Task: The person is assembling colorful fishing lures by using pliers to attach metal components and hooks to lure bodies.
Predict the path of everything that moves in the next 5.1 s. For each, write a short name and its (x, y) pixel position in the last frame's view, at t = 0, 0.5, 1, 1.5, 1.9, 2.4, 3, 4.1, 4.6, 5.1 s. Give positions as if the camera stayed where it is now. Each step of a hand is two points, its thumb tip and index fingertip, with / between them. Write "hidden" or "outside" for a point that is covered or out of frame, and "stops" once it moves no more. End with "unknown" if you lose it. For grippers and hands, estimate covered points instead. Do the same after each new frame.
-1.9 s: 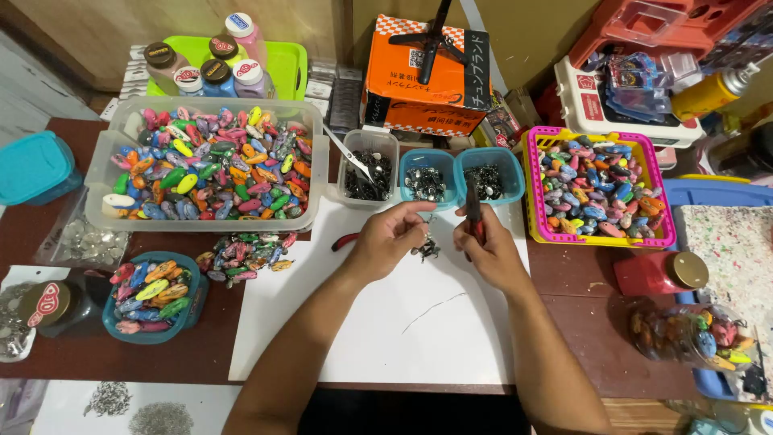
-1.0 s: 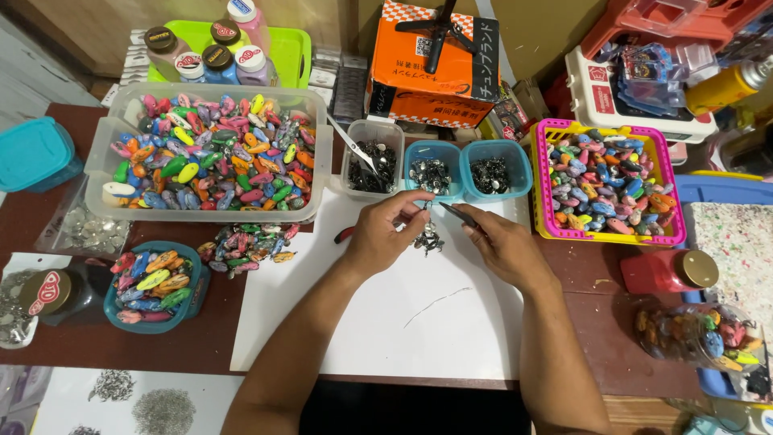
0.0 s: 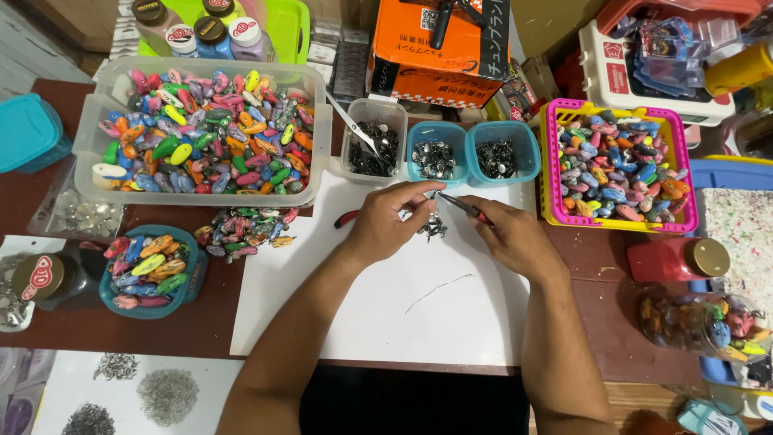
long-nose pliers with red handles: (469, 209) (466, 212) (462, 215) (460, 213) (477, 197) (483, 191) (485, 193) (496, 182) (471, 194) (473, 197)
left hand: (431, 203)/(443, 184) (428, 202)/(442, 186) (425, 210)/(440, 195) (421, 208)/(435, 195) (437, 223)/(442, 195) (436, 195)/(438, 189) (428, 194)/(438, 169) (421, 200)/(426, 190) (420, 213)/(418, 212) (438, 206)/(437, 202)
right hand: (475, 221)/(462, 200) (471, 228)/(462, 212) (465, 230)/(465, 220) (467, 227)/(466, 220) (463, 209)/(458, 199) (456, 209)/(457, 200) (461, 208)/(460, 200) (474, 200)/(472, 190) (460, 210)/(455, 198) (456, 213)/(456, 200)

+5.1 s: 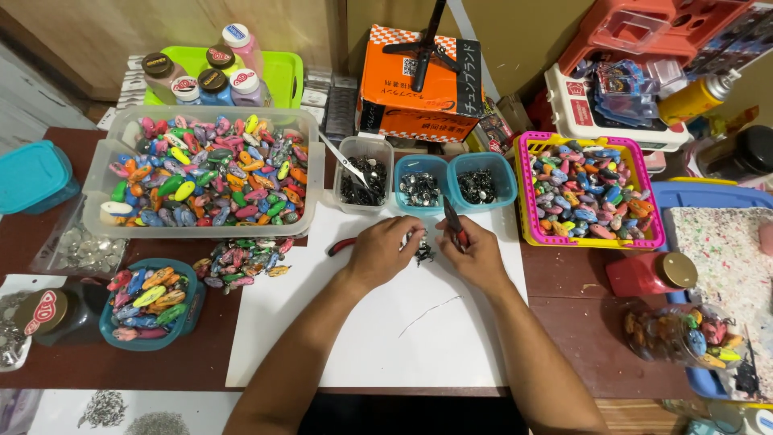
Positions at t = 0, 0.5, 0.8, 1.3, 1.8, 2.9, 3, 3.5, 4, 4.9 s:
long-nose pliers with red handles: (454, 225) (456, 232) (461, 234) (456, 237) (451, 240) (461, 233) (463, 233) (475, 226) stops
small pliers with red and black handles: (342, 245) (342, 245) (342, 245) (342, 245) (342, 245) (342, 245) (342, 245) (376, 241) (382, 235) (410, 233)
small dark metal clasp piece: hidden (434, 241) (434, 234) (434, 238) (428, 234) (434, 230) (435, 231) (442, 226) stops
left hand: (421, 233)/(420, 230) (433, 238)/(434, 231) (430, 231)/(432, 225) (432, 237)/(435, 229) (424, 227)/(424, 212) (422, 235)/(423, 229) (406, 248)/(402, 238) (377, 265)/(358, 236) (387, 248)/(372, 237) (420, 240)/(417, 235)
right hand: (439, 240)/(438, 228) (436, 243)/(436, 238) (436, 241)/(439, 240) (433, 247)/(435, 244) (429, 245)/(431, 247) (441, 235)/(441, 240) (443, 235)/(443, 236) (449, 234)/(450, 238) stops

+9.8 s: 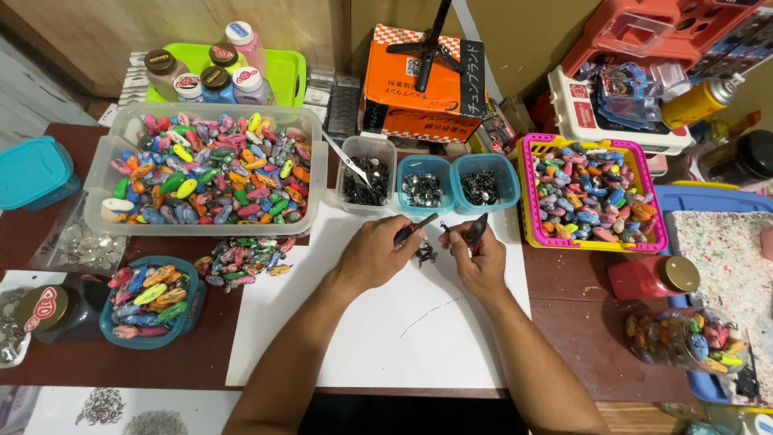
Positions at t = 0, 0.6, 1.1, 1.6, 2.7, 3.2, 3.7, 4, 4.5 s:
long-nose pliers with red handles: (476, 231) (480, 240) (478, 244) (475, 244) (449, 231) (437, 253) (435, 266) (423, 269) (423, 264)
small pliers with red and black handles: (408, 231) (409, 233) (411, 237) (410, 237) (388, 225) (383, 223) (378, 221) (378, 223) (385, 231)
small dark metal clasp piece: (443, 226) (448, 230) (444, 231) (443, 231) (418, 221) (413, 220) (407, 218) (409, 219) (412, 229)
left hand: (424, 234)/(410, 242) (422, 235)/(411, 244) (423, 239)/(413, 246) (423, 241)/(412, 245) (401, 228)/(385, 230) (398, 226)/(381, 224) (392, 223)/(375, 223) (395, 226)/(376, 225) (400, 234)/(381, 233)
right hand: (455, 230)/(454, 233) (458, 236)/(457, 240) (453, 238)/(454, 242) (450, 239)/(452, 241) (435, 244)/(434, 224) (439, 270)/(435, 222) (434, 282)/(432, 233) (424, 289)/(419, 239) (423, 281)/(422, 235)

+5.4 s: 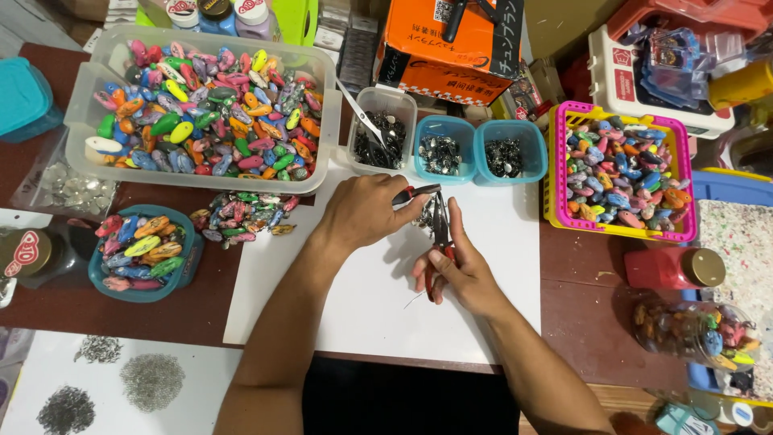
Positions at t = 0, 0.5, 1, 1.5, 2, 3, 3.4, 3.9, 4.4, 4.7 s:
long-nose pliers with red handles: (442, 239) (489, 199) (470, 204) (467, 211) (462, 223) (464, 216) (466, 213) (458, 231) (438, 233) (438, 233)
small pliers with red and black handles: (409, 195) (406, 197) (408, 200) (406, 197) (410, 201) (409, 201) (409, 202) (393, 190) stops
small dark metal clasp piece: (438, 193) (435, 197) (437, 204) (434, 199) (437, 205) (436, 206) (438, 206) (423, 191) (421, 182) (422, 181)
left hand: (425, 200)/(400, 199) (423, 202)/(396, 201) (425, 204)/(395, 206) (421, 201)/(394, 203) (424, 205)/(397, 204) (424, 208)/(399, 205) (425, 207)/(398, 206) (411, 193)/(385, 193) (406, 189)/(383, 190) (406, 190)/(384, 191)
right hand: (433, 257)/(447, 199) (452, 222)/(467, 193) (431, 227)/(447, 203) (441, 218)/(451, 206) (442, 221)/(443, 219) (439, 218)/(443, 217) (437, 219)/(439, 219) (456, 247)/(451, 189) (442, 252)/(431, 196) (442, 249)/(431, 196)

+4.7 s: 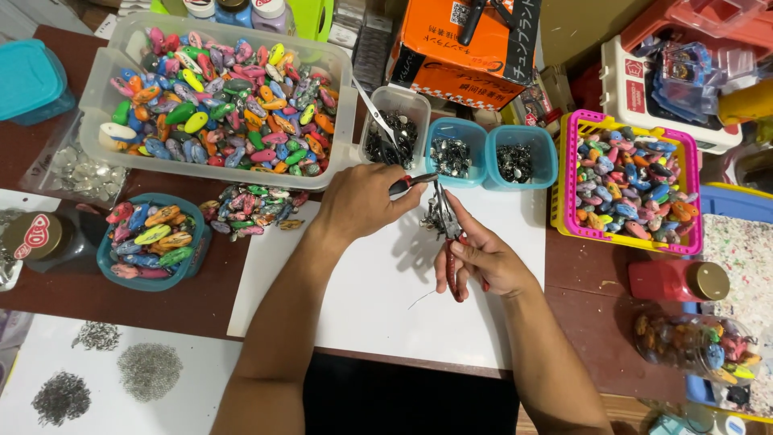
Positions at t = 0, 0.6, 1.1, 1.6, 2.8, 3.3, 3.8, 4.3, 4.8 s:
long-nose pliers with red handles: (451, 233) (450, 232) (476, 224) (478, 219) (495, 211) (516, 199) (520, 201) stops
small pliers with red and black handles: (406, 184) (411, 186) (405, 180) (409, 192) (429, 198) (415, 191) (410, 190) (410, 190) (403, 193)
small dark metal clasp piece: (437, 181) (438, 185) (435, 177) (437, 195) (463, 207) (475, 203) (482, 209) stops
left hand: (422, 189)/(399, 188) (426, 191)/(400, 194) (422, 185)/(398, 188) (426, 196)/(398, 199) (439, 205)/(418, 204) (415, 204)/(399, 193) (409, 204)/(392, 192) (410, 203)/(391, 192) (438, 199)/(424, 198)
right hand: (453, 249)/(445, 196) (442, 253)/(442, 192) (472, 243)/(477, 181) (465, 236)/(479, 178) (469, 214)/(466, 214) (496, 204)/(489, 212) (503, 201)/(494, 210) (504, 201)/(497, 209) (502, 206)/(493, 215)

